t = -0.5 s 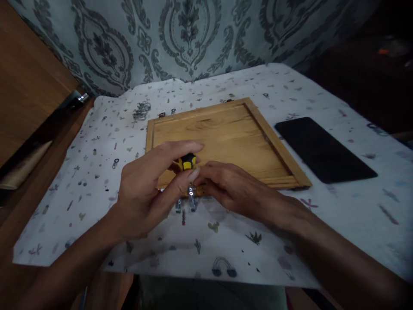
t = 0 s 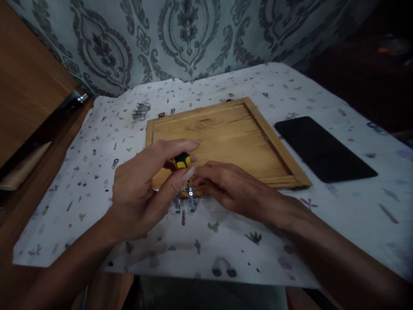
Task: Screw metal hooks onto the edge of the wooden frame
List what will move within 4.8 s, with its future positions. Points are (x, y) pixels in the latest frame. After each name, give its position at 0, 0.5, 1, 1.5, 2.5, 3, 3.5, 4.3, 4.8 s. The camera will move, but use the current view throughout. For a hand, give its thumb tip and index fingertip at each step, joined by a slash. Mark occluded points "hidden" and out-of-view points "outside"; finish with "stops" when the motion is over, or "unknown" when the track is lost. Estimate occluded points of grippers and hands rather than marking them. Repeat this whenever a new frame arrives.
yellow and black screwdriver: (184, 164) (190, 173) (188, 166) (189, 170) (182, 172) (185, 172) (188, 169) (184, 166) (181, 165)
left hand: (217, 174)/(233, 148) (231, 185)/(242, 156) (219, 178)/(248, 151) (220, 184)/(244, 154) (224, 184)/(230, 154) (228, 183)/(240, 158) (223, 184)/(238, 141) (216, 178)/(235, 150) (215, 178)/(227, 151)
right hand: (230, 187)/(223, 191) (231, 187)/(219, 186) (232, 185)/(223, 190) (231, 187)/(220, 187) (233, 186)/(217, 182) (232, 187)/(220, 188) (232, 187)/(221, 188) stops

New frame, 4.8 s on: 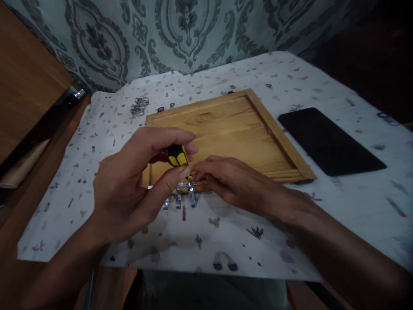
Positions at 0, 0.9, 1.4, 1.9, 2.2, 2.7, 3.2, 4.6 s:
yellow and black screwdriver: (179, 159) (186, 164) (183, 167) (198, 176) (189, 171) (194, 162) (196, 160) (198, 159)
left hand: (215, 173)/(227, 144) (225, 171)/(241, 151) (217, 167)/(239, 144) (231, 172)/(241, 153) (216, 155)/(211, 143) (168, 107)/(164, 102) (170, 118)/(167, 113) (164, 111)/(162, 106)
right hand: (235, 182)/(223, 186) (234, 181)/(221, 184) (230, 183)/(219, 181) (223, 182)/(224, 186) (225, 172)/(217, 170) (234, 157)/(229, 160) (236, 152)/(229, 151) (237, 153)/(229, 153)

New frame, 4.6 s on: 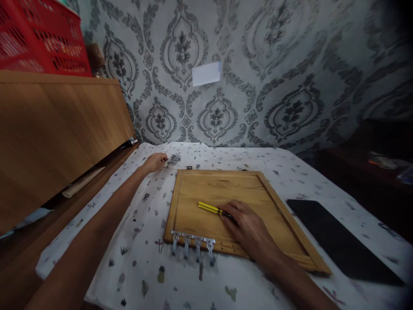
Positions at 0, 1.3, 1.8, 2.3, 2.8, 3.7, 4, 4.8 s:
yellow and black screwdriver: (218, 211) (229, 208) stops
silver metal hook: hidden (227, 220) (235, 235) (227, 245) stops
left hand: (199, 163)/(198, 159) (259, 230)/(252, 228) (270, 239)/(265, 241) (240, 231)/(249, 236) (231, 233)/(250, 243) (231, 235)/(246, 252) (232, 235)/(246, 252) (258, 276)/(247, 259)
right hand: (255, 216)/(247, 214) (270, 249)/(256, 241) (274, 268)/(269, 249) (261, 266)/(264, 269) (257, 265)/(258, 266) (258, 266)/(259, 268) (258, 266)/(259, 268) (254, 265)/(257, 267)

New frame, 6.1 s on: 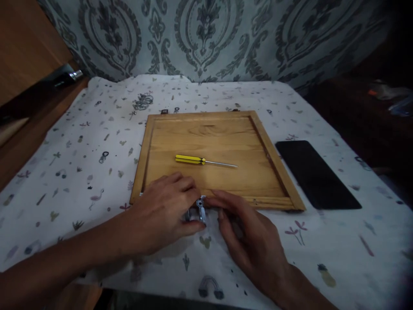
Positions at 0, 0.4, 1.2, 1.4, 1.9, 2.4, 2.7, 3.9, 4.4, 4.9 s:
left hand: (233, 226)/(227, 208) (233, 225)/(229, 208) (233, 225)/(230, 207) (234, 225)/(228, 207) (222, 187)/(226, 185) (212, 184)/(214, 184) (221, 237)/(212, 202) (220, 225)/(215, 203) (224, 231)/(219, 203) (210, 189)/(211, 173)

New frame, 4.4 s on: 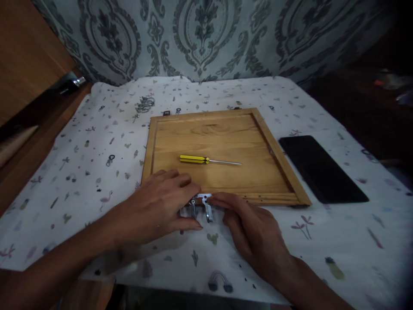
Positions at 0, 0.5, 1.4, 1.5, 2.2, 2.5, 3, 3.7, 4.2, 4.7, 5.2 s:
left hand: (232, 229)/(225, 202) (216, 189)/(216, 174) (185, 144)/(185, 148) (192, 149)/(191, 151) (244, 225)/(233, 203) (244, 224)/(233, 204) (244, 225)/(232, 205) stops

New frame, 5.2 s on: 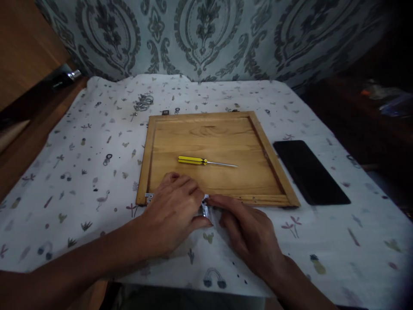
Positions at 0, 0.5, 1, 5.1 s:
left hand: (241, 225)/(230, 207) (241, 226)/(230, 208) (241, 226)/(230, 207) (169, 170)/(171, 171)

